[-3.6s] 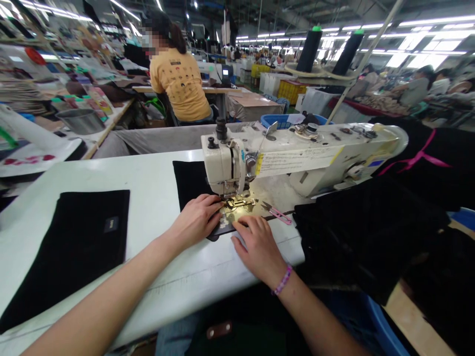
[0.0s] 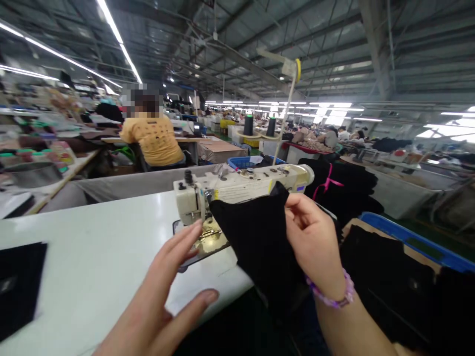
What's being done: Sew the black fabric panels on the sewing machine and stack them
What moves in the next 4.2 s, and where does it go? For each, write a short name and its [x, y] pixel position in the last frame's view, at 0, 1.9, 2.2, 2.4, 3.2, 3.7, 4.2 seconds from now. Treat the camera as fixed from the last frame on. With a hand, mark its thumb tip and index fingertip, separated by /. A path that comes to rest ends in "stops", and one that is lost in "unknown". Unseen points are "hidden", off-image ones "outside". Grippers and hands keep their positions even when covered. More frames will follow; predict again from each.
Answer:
black fabric panel with label: [261, 242] [305, 236] stops
black fabric panel with label: [15, 287] [140, 282] [158, 280] [157, 284] [181, 297] [183, 283] [208, 306]
right hand: [271, 210]/[277, 218] [235, 252]/[237, 250] [254, 235]/[249, 234] [254, 236]/[250, 237] [250, 237]/[251, 248] [239, 260]/[236, 236] [235, 261]/[233, 269]

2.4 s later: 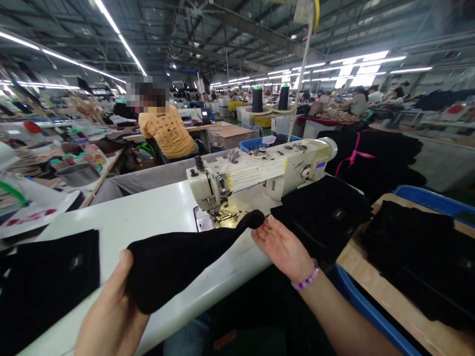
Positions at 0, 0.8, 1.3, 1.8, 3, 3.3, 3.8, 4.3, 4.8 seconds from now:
black fabric panel with label: [186, 260] [202, 272] [204, 261] [220, 283] [228, 313] [219, 310] [203, 283] [202, 281] [196, 279]
left hand: [137, 244]/[155, 239] [172, 272]/[173, 256] [170, 284]/[165, 262] unknown
right hand: [269, 216]/[265, 217] [265, 218]/[267, 228] [255, 240]/[251, 217] [250, 242]/[249, 248] [240, 253]/[242, 252] [240, 250]/[235, 253] [242, 237]/[245, 238] [224, 234]/[219, 216] [219, 258]/[218, 254]

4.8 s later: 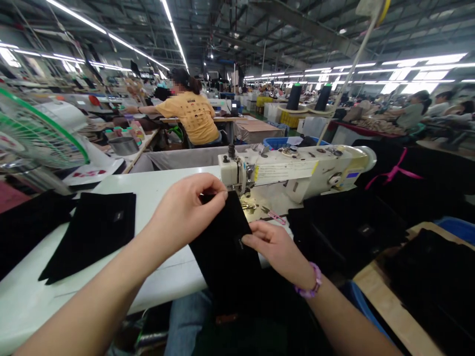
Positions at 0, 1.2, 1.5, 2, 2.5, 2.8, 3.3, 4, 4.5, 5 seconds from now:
black fabric panel with label: [225, 247] [220, 249] [220, 248] [223, 249] [218, 239] [216, 236] [214, 239] [224, 244] [223, 242] [222, 237]
left hand: [225, 198]/[225, 204] [227, 206]/[227, 209] [227, 204]/[227, 209] [217, 214]/[220, 206] [207, 291]/[206, 286] [201, 290]/[203, 290] [200, 293]/[206, 293] [210, 288]/[204, 302] [199, 286]/[195, 304] [244, 267]/[246, 263]
right hand: [241, 237]/[239, 235] [232, 237]/[232, 227] [232, 237]/[232, 227] [243, 248]/[233, 237] [215, 282]/[209, 285] [218, 280]/[207, 283] [214, 289]/[200, 287] [248, 264]/[251, 272] [248, 257]/[250, 269] [252, 257]/[249, 267]

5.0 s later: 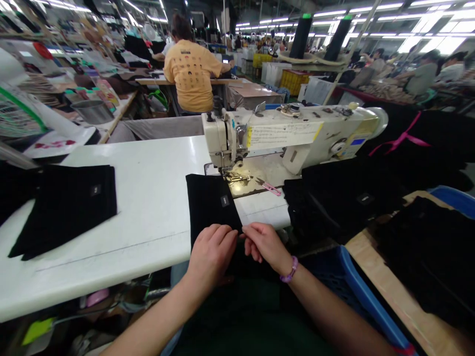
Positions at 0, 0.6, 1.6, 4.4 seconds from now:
black fabric panel with label: [211, 210] [207, 200] [204, 182] [308, 183]
left hand: [235, 237]/[237, 234] [233, 221]/[237, 207] [226, 202]/[230, 202] [272, 216]/[264, 181]
right hand: [243, 228]/[241, 238] [241, 238]/[234, 241] [230, 200]/[228, 202] [316, 182]/[311, 176]

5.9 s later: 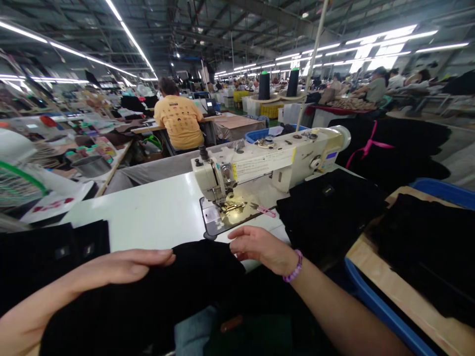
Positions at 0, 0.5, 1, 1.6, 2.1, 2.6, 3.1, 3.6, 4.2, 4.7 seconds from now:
black fabric panel with label: [152, 292] [182, 255] [206, 261] [205, 265] [226, 280] [219, 276] [214, 262] [113, 291] [86, 328] [183, 275]
right hand: [228, 245]/[230, 240] [247, 218]/[249, 217] [247, 209]/[254, 205] [248, 209]/[247, 205] [230, 235]/[232, 224] [243, 237]/[231, 229] [236, 228]/[243, 217] outside [204, 280]/[204, 267] [237, 230]/[239, 224]

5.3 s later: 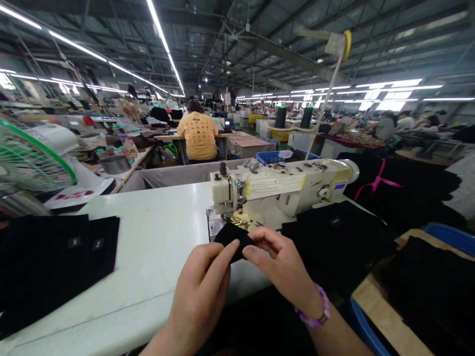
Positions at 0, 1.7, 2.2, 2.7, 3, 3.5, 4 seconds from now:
black fabric panel with label: [234, 247] [222, 273] [236, 278] [214, 278] [211, 288] [211, 278] [212, 274]
left hand: [222, 260]/[238, 245] [177, 227]/[172, 229] [224, 247]/[235, 239] [216, 218]/[214, 222] [220, 233]/[220, 237] [223, 226]/[221, 229] [223, 224]/[221, 228]
right hand: [242, 251]/[246, 248] [257, 234]/[253, 234] [238, 244]/[235, 234] [231, 273]/[229, 272] [232, 276]/[229, 265] [232, 264]/[228, 251] [232, 261]/[228, 250]

